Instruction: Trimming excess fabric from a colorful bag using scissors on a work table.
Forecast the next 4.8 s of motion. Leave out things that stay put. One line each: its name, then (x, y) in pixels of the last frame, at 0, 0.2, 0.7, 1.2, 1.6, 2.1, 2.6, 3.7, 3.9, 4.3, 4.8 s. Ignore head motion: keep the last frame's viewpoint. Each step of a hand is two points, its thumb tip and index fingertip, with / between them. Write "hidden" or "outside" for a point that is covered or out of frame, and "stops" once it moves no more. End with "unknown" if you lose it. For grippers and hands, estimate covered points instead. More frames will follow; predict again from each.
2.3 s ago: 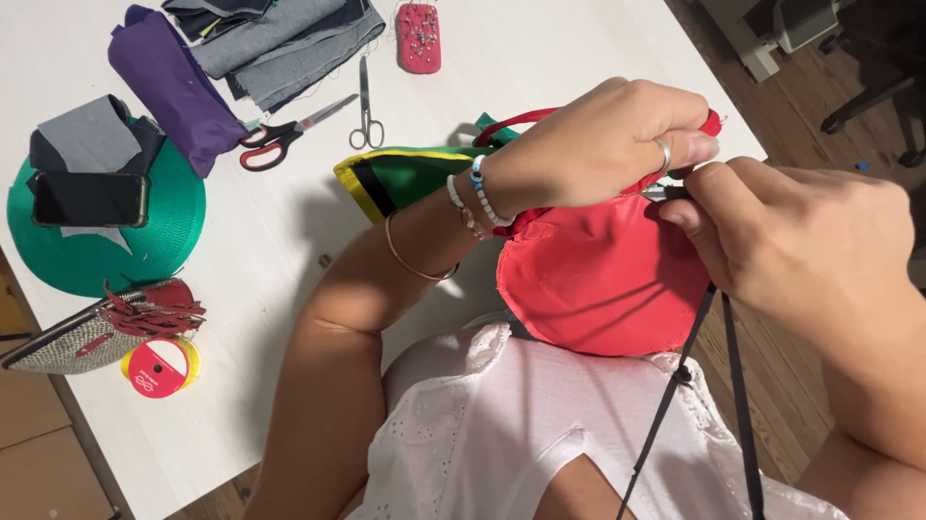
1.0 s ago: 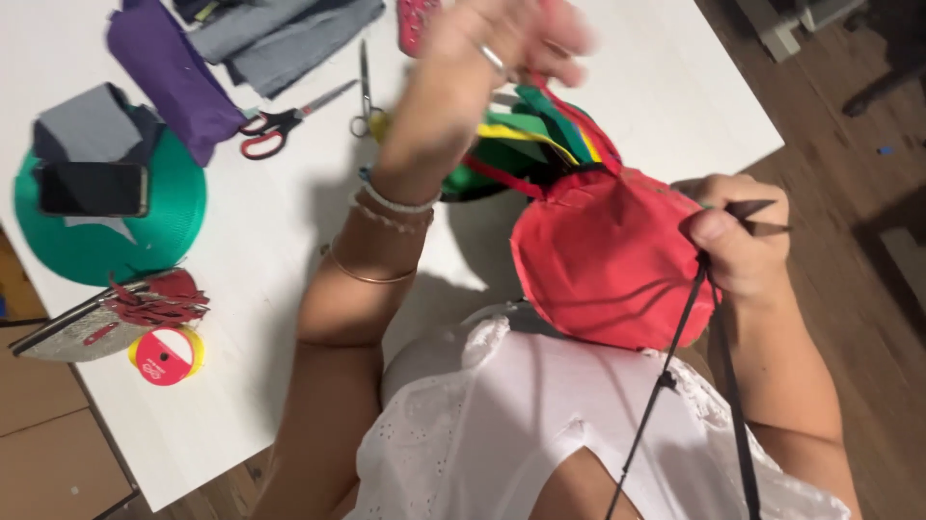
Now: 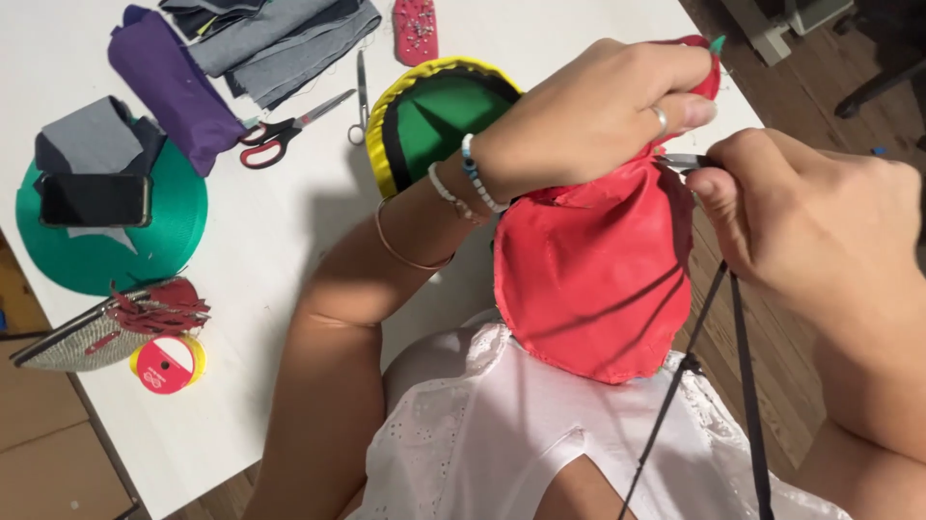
multicolored fabric bag: (579, 246) (581, 245) (585, 244) (594, 246) (587, 249) (578, 251) (588, 249) (608, 252) stops
thread snips with red handles: (692, 162) (689, 157) (694, 161) (763, 169) (721, 174) (716, 196) (716, 169) (714, 172) (710, 172) (725, 184) (720, 177)
long red fabric strip: (703, 79) (704, 85) (715, 97) (703, 98) (661, 5) (657, 33) (669, 109) (714, 107) (719, 114) (720, 113) (731, 116)
left hand: (702, 106)/(654, 109) (705, 105)/(658, 111) (719, 114)/(676, 113) (714, 112)/(664, 116) (675, 84)/(657, 77) (630, 96)/(629, 92) (672, 157)/(616, 154) (718, 121)/(676, 129) (719, 128)/(682, 132) (723, 124)/(683, 131) (732, 128)/(696, 132)
right hand: (706, 173)/(741, 175) (704, 164)/(742, 170) (698, 163)/(738, 164) (743, 194)/(729, 171) (656, 170)/(690, 208) (651, 197)/(674, 221) (665, 177)/(672, 195) (727, 176)/(768, 177) (719, 178)/(765, 181) (733, 198)/(766, 181) (729, 182)/(781, 182)

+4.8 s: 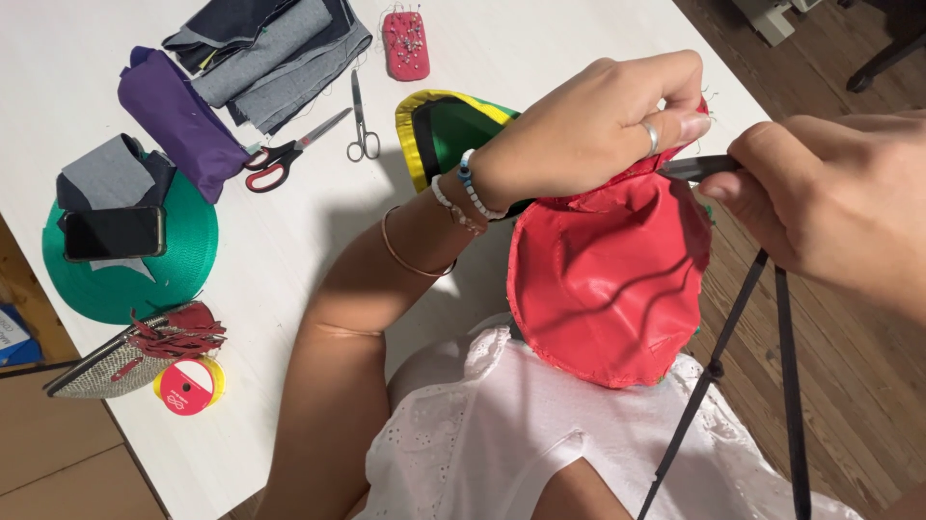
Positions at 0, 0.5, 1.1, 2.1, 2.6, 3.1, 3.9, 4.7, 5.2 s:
multicolored fabric bag: (596, 257) (594, 256) (581, 238) (620, 252) (619, 250) (617, 252) (621, 252) (606, 246) (629, 230)
thread snips with red handles: (702, 169) (682, 192) (719, 169) (742, 160) (723, 155) (725, 167) (719, 163) (753, 166) (794, 182)
long red fabric strip: (700, 110) (696, 105) (570, 19) (648, 157) (635, 167) (646, 175) (643, 180) (663, 16) (337, 70)
left hand: (702, 122)/(667, 128) (697, 115)/(664, 125) (613, 77)/(620, 66) (715, 111)/(641, 114) (729, 102)/(663, 127) (736, 115)/(674, 132) (709, 127)/(687, 144) (662, 77)/(654, 88) (370, 35)/(365, 29)
right hand: (710, 174)/(764, 170) (693, 211)/(742, 188) (645, 173)/(712, 198) (747, 182)/(779, 153) (727, 160)/(788, 162) (737, 175)/(758, 168) (722, 175)/(796, 161) (676, 173)/(729, 210) (729, 176)/(726, 181)

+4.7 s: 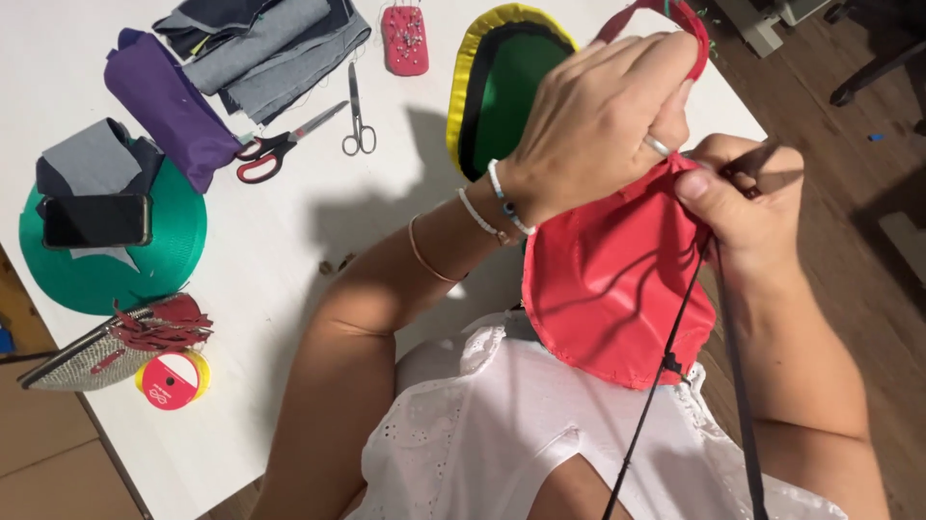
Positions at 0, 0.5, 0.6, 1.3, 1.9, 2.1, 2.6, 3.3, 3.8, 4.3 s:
multicolored fabric bag: (608, 248) (627, 233) (628, 227) (526, 161) (547, 159) (565, 160) (573, 148) (593, 126) (579, 149) (560, 151)
thread snips with red handles: (755, 173) (793, 190) (792, 187) (813, 129) (506, 334) stops
long red fabric strip: (680, 17) (339, 61) (344, 56) (360, 135) stops
left hand: (671, 81)/(664, 91) (373, 27)/(368, 20) (376, 49)/(368, 49) (481, 79)/(462, 104) (473, 104)/(470, 119) (481, 150)/(459, 167) (505, 81)/(484, 99) (515, 119)/(526, 116) (535, 231)/(554, 206) (466, 157)/(486, 162)
right hand: (679, 178)/(730, 216) (729, 182)/(724, 187) (734, 176)/(729, 188) (751, 122)/(774, 140) (624, 133)/(654, 142) (615, 91)/(638, 95) (774, 127)/(742, 135) (596, 163)/(611, 139) (644, 201)/(686, 172) (661, 153)/(662, 102)

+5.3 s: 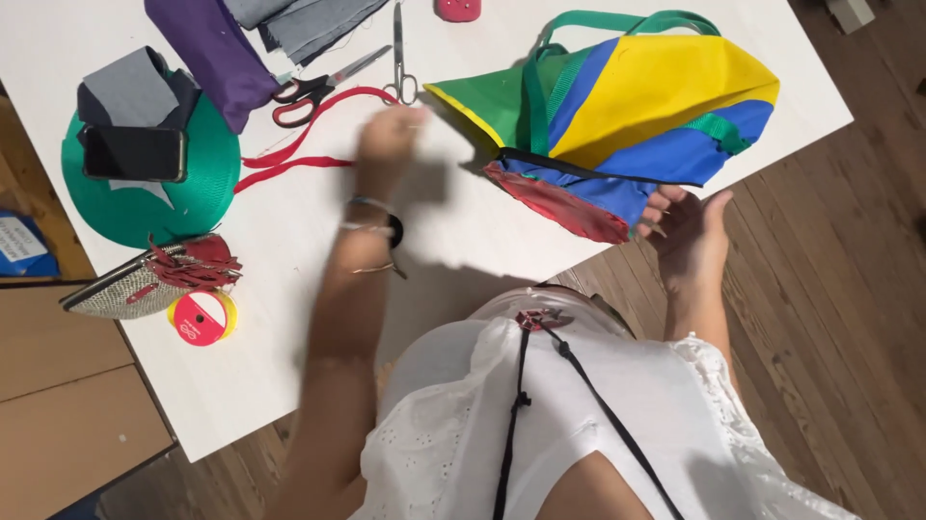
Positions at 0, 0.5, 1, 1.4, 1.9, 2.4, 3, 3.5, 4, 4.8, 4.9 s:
multicolored fabric bag: (615, 123) (637, 73) (606, 101) (593, 74) (565, 119) (518, 108) (524, 109) (561, 129) (584, 136) (603, 179) (584, 162)
left hand: (416, 126)/(414, 111) (516, 20)/(532, 7) (540, 49)/(551, 23) outside (467, 78)/(472, 42) (418, 37)/outside (401, 27)/outside (405, 8)/outside (421, 48)/(439, 3) (458, 130)/(464, 83) (443, 79)/(449, 56)
right hand: (740, 193)/(666, 189) (677, 178)/(672, 177) (702, 31)/(641, 10) (758, 278)/(744, 230) (662, 113)/(666, 65) (711, 97)/(690, 85) (668, 82)/(655, 74) (715, 202)/(667, 131) (743, 200)/(714, 169) (761, 201)/(708, 176) (746, 198)/(684, 173)

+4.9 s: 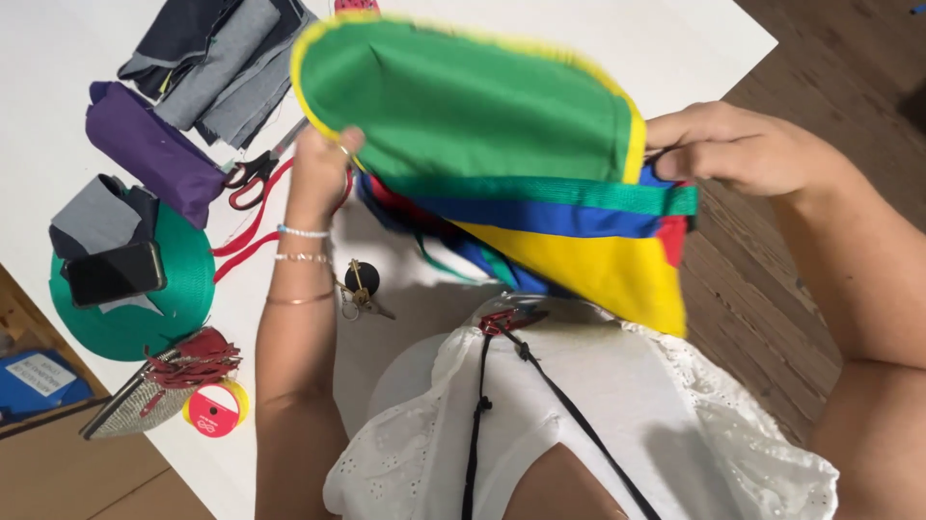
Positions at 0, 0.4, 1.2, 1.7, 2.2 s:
multicolored fabric bag: (514, 173) (497, 153) (494, 155) (526, 146) (513, 122)
long red fabric strip: (268, 195) (268, 195) (268, 195) (268, 195) (223, 213)
left hand: (363, 134)/(364, 111) (339, 97)/(348, 88) (339, 109)/(351, 92) (332, 118)/(336, 100) (349, 134)/(327, 129)
right hand: (661, 172)/(600, 163) (655, 185)/(581, 140) (658, 185)/(590, 151) (696, 122)/(645, 92) (619, 47)/(584, 39)

